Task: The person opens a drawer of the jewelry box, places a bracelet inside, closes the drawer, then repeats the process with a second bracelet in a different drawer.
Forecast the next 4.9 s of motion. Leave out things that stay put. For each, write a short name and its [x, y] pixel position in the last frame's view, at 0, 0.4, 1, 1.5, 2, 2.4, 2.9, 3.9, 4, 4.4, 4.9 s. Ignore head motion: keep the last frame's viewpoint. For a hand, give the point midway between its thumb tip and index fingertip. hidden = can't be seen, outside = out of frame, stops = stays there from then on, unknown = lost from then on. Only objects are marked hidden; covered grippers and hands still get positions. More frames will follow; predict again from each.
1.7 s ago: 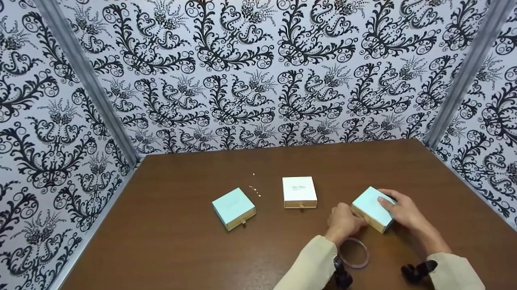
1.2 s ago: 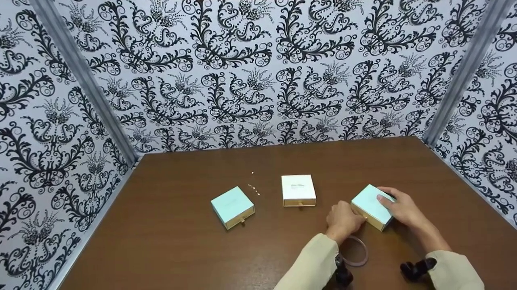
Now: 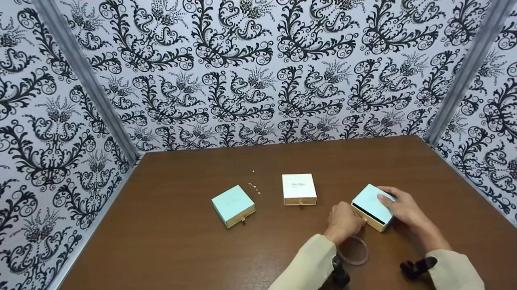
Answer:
left hand: [363, 226] [361, 227] [361, 229] [358, 232] [354, 234] [354, 236] [353, 238] [353, 241] [351, 242] [346, 246] [345, 245]

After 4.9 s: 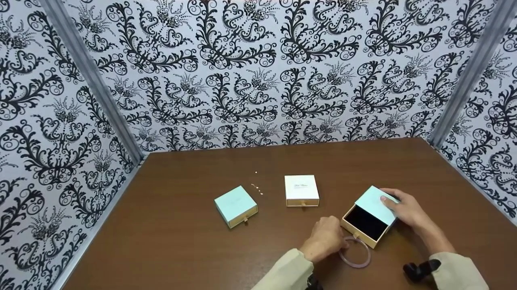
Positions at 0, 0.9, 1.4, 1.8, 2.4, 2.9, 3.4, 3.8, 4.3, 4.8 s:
pale pink bangle bracelet: [355, 252] [354, 249] [359, 243] [364, 233] [362, 224] [362, 222] [365, 221] stops
left hand: [347, 247] [345, 239] [348, 236] [349, 228] [350, 220] [350, 216] [353, 212] stops

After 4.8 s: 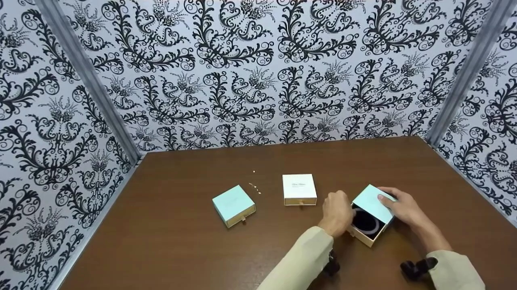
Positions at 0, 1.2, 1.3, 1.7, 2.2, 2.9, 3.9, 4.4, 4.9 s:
left hand: [351, 212] [348, 223] [350, 226] [351, 227] [353, 234] [356, 239] [355, 240] [357, 238] [358, 236]

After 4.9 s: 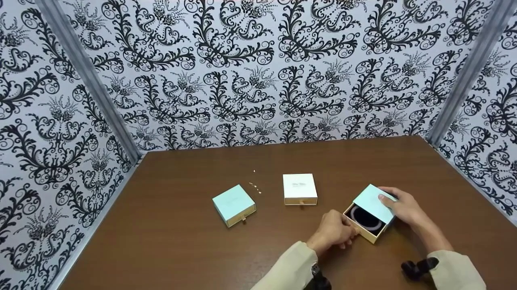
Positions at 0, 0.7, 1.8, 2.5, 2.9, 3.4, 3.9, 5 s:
left hand: [359, 236] [358, 235] [360, 232] [362, 232] [362, 231] [362, 230] [362, 228] [366, 227]

